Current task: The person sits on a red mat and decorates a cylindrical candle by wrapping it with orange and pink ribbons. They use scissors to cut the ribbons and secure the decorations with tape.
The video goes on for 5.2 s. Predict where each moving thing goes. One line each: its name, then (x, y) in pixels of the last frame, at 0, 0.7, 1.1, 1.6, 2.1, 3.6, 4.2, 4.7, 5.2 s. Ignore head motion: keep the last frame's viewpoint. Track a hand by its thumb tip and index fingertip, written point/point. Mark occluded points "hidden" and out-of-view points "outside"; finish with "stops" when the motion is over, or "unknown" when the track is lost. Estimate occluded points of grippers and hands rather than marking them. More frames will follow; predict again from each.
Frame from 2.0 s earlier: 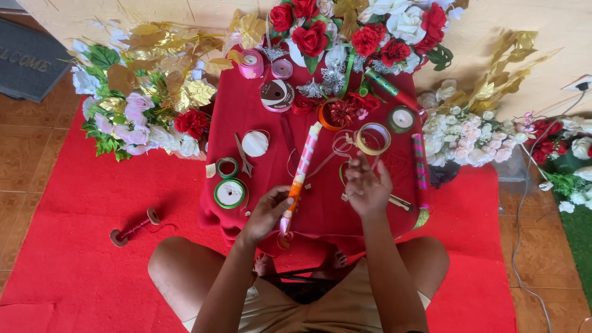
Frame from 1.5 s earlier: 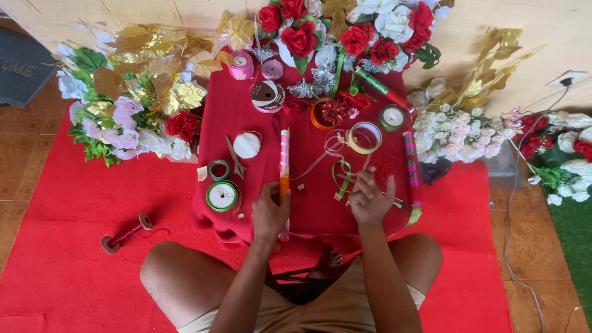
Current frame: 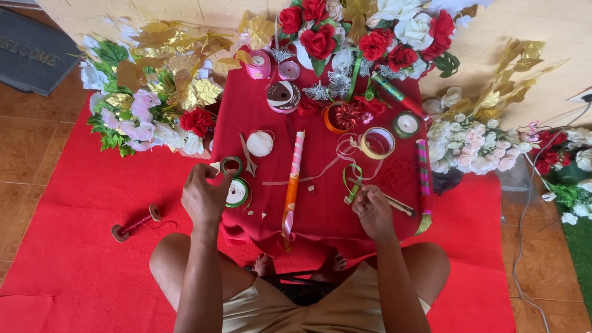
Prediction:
candle wrapped in pink and orange ribbon: (293, 183) (293, 183) (293, 183) (293, 181) (326, 187) (314, 193) (311, 192) stops
thin sheer pink ribbon: (363, 166) (363, 168) (362, 167) (362, 167) (368, 168) (368, 168) (362, 171) (358, 179) (346, 185)
short green ribbon piece: (352, 181) (352, 181) (352, 181) (352, 181) (352, 181) (352, 181) (352, 186) (336, 208) (322, 217)
left hand: (232, 172)/(215, 177) (217, 172)/(213, 182) (259, 186)/(259, 178) (300, 188)/(290, 180) (327, 201)/(327, 186) (314, 196)/(314, 187) (311, 194)/(310, 186) stops
right hand: (369, 193)/(365, 189) (368, 193)/(365, 188) (366, 193)/(365, 189) (362, 194)/(362, 190) (339, 199)/(334, 188) (364, 186)/(364, 182) (363, 191)/(360, 183) (345, 208)/(340, 205) (332, 216)/(329, 214)

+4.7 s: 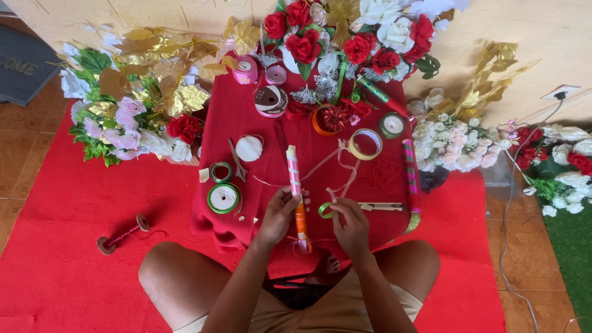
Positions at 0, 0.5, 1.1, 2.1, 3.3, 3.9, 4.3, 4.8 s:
thin sheer pink ribbon: (347, 180) (335, 186) (335, 198) (370, 215) (324, 196) (327, 190) stops
short green ribbon piece: (327, 209) (313, 219) (317, 222) stops
right hand: (335, 209)/(330, 206) (322, 218)/(319, 216) (338, 236)/(337, 239) (376, 258)/(373, 260) (313, 194)/(317, 192) (319, 186)/(324, 188) (307, 195)/(310, 194) (313, 196)/(314, 198)

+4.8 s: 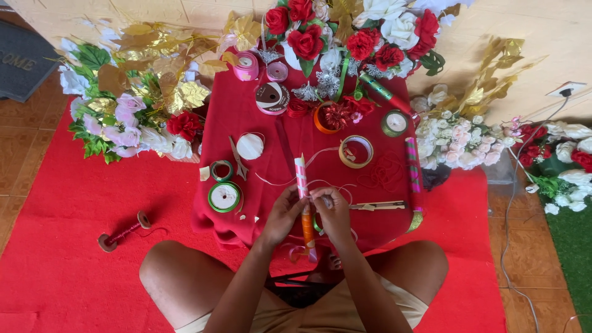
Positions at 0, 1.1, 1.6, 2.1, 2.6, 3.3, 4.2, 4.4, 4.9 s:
candle wrapped in pink and orange ribbon: (304, 203) (304, 206) (304, 206) (304, 206) (303, 207) (304, 206) (304, 203) (318, 238) (298, 234)
thin sheer pink ribbon: (328, 188) (324, 188) (322, 186) (320, 185) (320, 185) (363, 190) (345, 218) (354, 216) (322, 227)
short green ribbon piece: (317, 223) (317, 223) (317, 223) (317, 223) (317, 223) (374, 186) stops
left hand: (306, 202)/(305, 185) (306, 195)/(307, 190) (301, 189)/(308, 191) (298, 190)/(307, 193) (297, 191)/(305, 192) (306, 201)/(304, 189) (304, 201)/(306, 191) (323, 236)/(329, 224) (302, 232)/(309, 216)
right hand: (314, 196)/(316, 197) (313, 197)/(318, 197) (315, 196)/(320, 193) (315, 197)/(321, 195) (314, 197)/(319, 195) (402, 163)/(406, 163) (357, 228)/(360, 230) (367, 233)/(371, 235) (329, 248)/(330, 247)

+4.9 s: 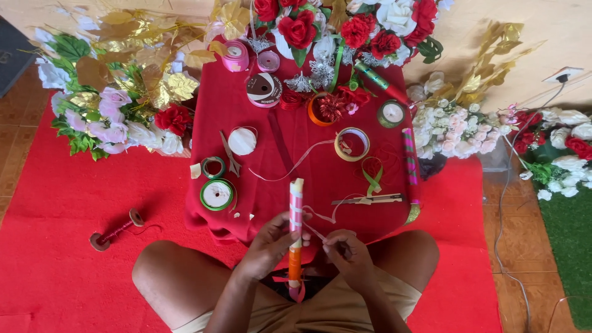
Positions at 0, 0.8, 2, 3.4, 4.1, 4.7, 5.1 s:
candle wrapped in pink and orange ribbon: (295, 236) (227, 208) (247, 208) (279, 162) (306, 155) (301, 157) (295, 151)
thin sheer pink ribbon: (319, 227) (312, 210) (351, 211) (381, 163) (332, 144) (325, 143) (319, 143)
left hand: (299, 234)/(305, 216) (226, 211)/(223, 188) (249, 206)/(248, 187) (283, 153)/(288, 139) (314, 150)/(319, 135) (308, 151)/(316, 141) (304, 144)/(308, 138)
right hand: (327, 247)/(328, 246) (391, 231)/(392, 232) (451, 238)/(466, 231) (496, 194)/(512, 200) (332, 130)/(322, 135) (320, 150)/(316, 148) (325, 152)/(322, 153)

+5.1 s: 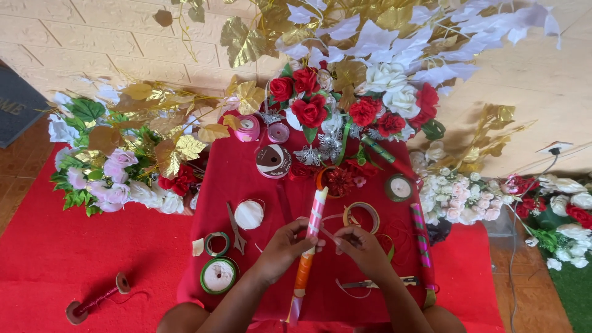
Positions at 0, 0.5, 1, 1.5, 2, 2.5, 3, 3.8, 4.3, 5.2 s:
candle wrapped in pink and orange ribbon: (309, 246) (318, 255) (324, 254) (318, 247) (326, 251) (336, 240) (326, 240) (317, 233) (321, 243) (324, 251)
thin sheer pink ribbon: (333, 233) (340, 244) (345, 245) (339, 237) (346, 242) (357, 256) (355, 250) (344, 235) (341, 235) (347, 241)
left hand: (319, 241)/(323, 232) (331, 250)/(334, 234) (337, 252)/(338, 231) (329, 240)/(331, 231) (339, 251)/(343, 237) (352, 236)/(353, 217) (336, 234)/(337, 218) (323, 228)/(321, 214) (325, 238)/(328, 217) (335, 233)/(341, 234)
right hand: (338, 240)/(334, 240) (329, 251)/(333, 226) (342, 251)/(337, 231) (343, 243)/(341, 246) (343, 243)/(339, 236) (353, 227)/(354, 219) (337, 225)/(338, 223) (348, 221)/(350, 221) (340, 227)/(338, 227) (347, 230)/(340, 226)

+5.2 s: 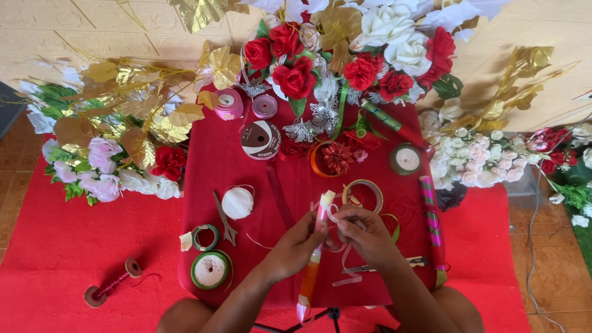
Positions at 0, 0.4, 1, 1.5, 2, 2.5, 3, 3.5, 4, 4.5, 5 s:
candle wrapped in pink and orange ribbon: (314, 250) (310, 243) (301, 236) (297, 234) (309, 248) (309, 246) (304, 242) (298, 234) (297, 234) (301, 245) (302, 248)
thin sheer pink ribbon: (340, 236) (331, 230) (330, 236) (324, 236) (341, 237) (338, 237) (332, 237) (337, 240) (337, 240) (340, 257) (346, 263)
yellowish tape roll: (363, 197) (363, 197) (363, 197) (363, 197) (363, 197) (363, 197) (363, 197) (362, 198) (357, 184) (324, 209) (325, 218)
left hand: (325, 229)/(334, 227) (316, 219)/(325, 213) (316, 216)/(317, 213) (309, 212)/(309, 208) (333, 236)/(333, 239) (330, 232)/(332, 234) (324, 223)/(325, 227) (309, 219)/(309, 212) (307, 218)/(315, 211) (325, 226)/(328, 227) (335, 237)/(322, 245)
right hand: (340, 223)/(332, 219) (335, 224)/(326, 222) (325, 232)/(321, 235) (325, 245)/(318, 228) (337, 217)/(333, 221) (336, 219)/(330, 221) (327, 232)/(322, 230) (351, 215)/(354, 207) (359, 210)/(375, 195) (328, 241)/(334, 226) (331, 234)/(333, 222)

